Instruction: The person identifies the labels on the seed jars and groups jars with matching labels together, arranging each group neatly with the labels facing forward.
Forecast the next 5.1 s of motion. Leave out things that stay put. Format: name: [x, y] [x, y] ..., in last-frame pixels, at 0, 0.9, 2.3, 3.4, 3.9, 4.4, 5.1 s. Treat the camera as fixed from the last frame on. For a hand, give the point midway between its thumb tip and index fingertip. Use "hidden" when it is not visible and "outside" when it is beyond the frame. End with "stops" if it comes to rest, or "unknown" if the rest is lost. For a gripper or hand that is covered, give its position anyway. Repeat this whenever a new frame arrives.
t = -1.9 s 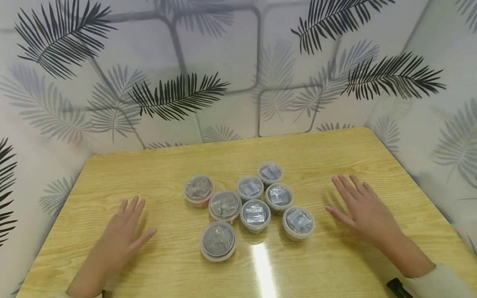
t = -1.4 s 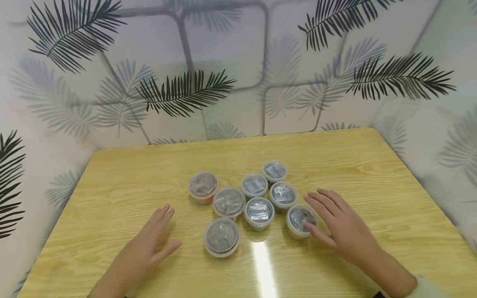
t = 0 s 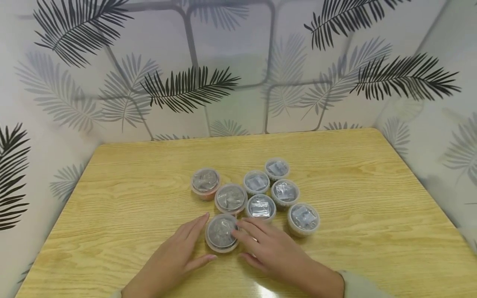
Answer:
clear seed jar with orange label: [222, 233] [222, 234] [232, 222] [240, 207] [238, 208] [242, 211] [244, 213]
left hand: [215, 228] [220, 227] [225, 216] [232, 193] [226, 190] [236, 197] [242, 201]
right hand: [238, 236] [231, 237] [243, 211] [252, 203] [251, 204] [253, 208] [257, 208]

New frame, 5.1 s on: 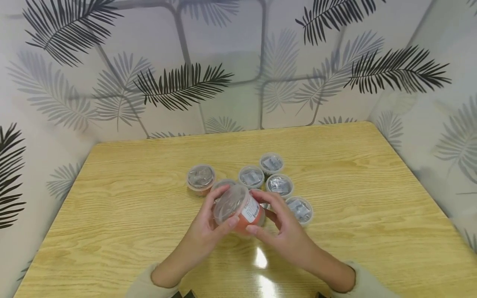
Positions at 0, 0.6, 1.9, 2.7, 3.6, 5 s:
clear seed jar with orange label: [238, 209] [237, 209] [239, 215] [243, 217] [243, 211] [248, 214]
right hand: [250, 204] [254, 201] [256, 204] [261, 204] [257, 209] [256, 209]

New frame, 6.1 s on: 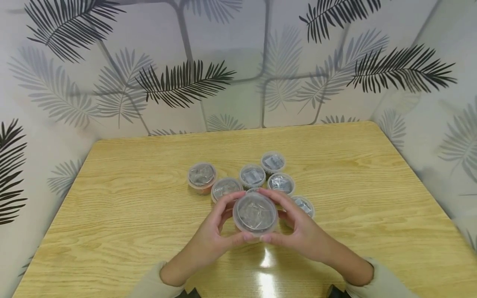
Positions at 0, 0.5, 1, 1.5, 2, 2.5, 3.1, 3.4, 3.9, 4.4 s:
clear seed jar with orange label: [256, 216] [261, 217] [305, 194] [343, 182] [352, 178] [356, 173] [358, 172] [362, 172] [368, 171] [368, 172]
clear seed jar with orange label: [227, 191] [227, 191] [227, 191] [227, 191] [227, 191] [227, 191] [227, 191] [227, 191] [227, 191] [218, 200]
left hand: [249, 209] [248, 207] [226, 187] [229, 188] [230, 189] [230, 190] [230, 190] [230, 190] [229, 190] [223, 193]
right hand: [261, 207] [266, 208] [308, 187] [342, 175] [350, 173] [354, 168] [357, 167] [361, 166] [366, 165] [375, 155]

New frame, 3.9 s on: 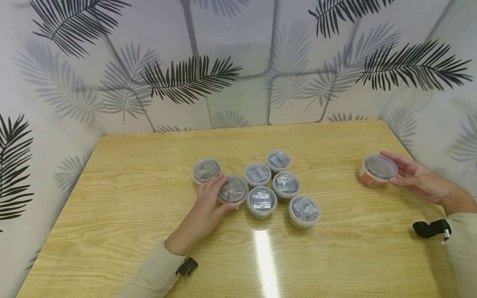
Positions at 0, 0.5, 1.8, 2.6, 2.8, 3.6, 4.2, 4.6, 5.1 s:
clear seed jar with orange label: [233, 191] [227, 197] [239, 205] [257, 202] [255, 204] [270, 199] [248, 184] [242, 182] [242, 182]
left hand: [234, 188] [228, 191] [236, 197] [251, 193] [250, 194] [256, 188] [235, 177] stops
right hand: [374, 164] [383, 155] [287, 192] [270, 198] [268, 199] [281, 196] [261, 185] [255, 184] [255, 183]

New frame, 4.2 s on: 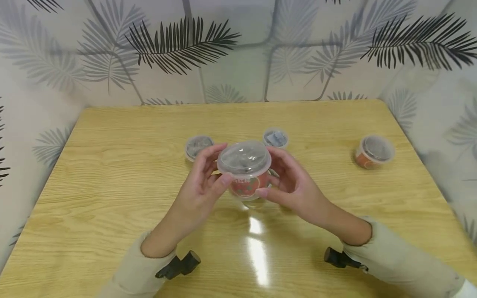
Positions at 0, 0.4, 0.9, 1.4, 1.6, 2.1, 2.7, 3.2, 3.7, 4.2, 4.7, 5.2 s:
clear seed jar with orange label: [245, 169] [239, 165] [238, 166] [240, 172] [237, 171] [249, 175] [251, 184] [260, 186] [301, 158] [336, 151] [343, 157] [353, 156]
left hand: [231, 159] [227, 160] [230, 161] [234, 162] [233, 163] [243, 168] [245, 170] [250, 171] [214, 149] [209, 146] stops
right hand: [258, 169] [252, 167] [252, 166] [253, 169] [249, 168] [257, 168] [256, 167] [259, 170] [296, 148] [326, 143] [332, 150] [342, 151]

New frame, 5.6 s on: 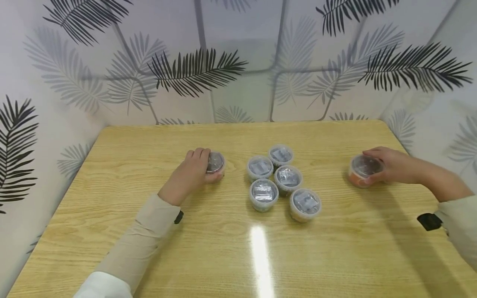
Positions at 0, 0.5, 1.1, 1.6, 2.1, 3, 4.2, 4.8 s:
clear seed jar with orange label: [365, 171] [369, 170] [371, 169] [371, 169] [375, 166] stops
clear seed jar with orange label: [213, 165] [213, 165] [213, 165] [215, 168] [219, 198] [262, 184] [264, 181] [273, 180]
left hand: [219, 162] [219, 162] [219, 162] [221, 166] [223, 187] [247, 173] [257, 173] [261, 175]
right hand: [353, 165] [359, 166] [361, 165] [354, 161] [325, 166] [280, 189] [278, 187] [280, 185]

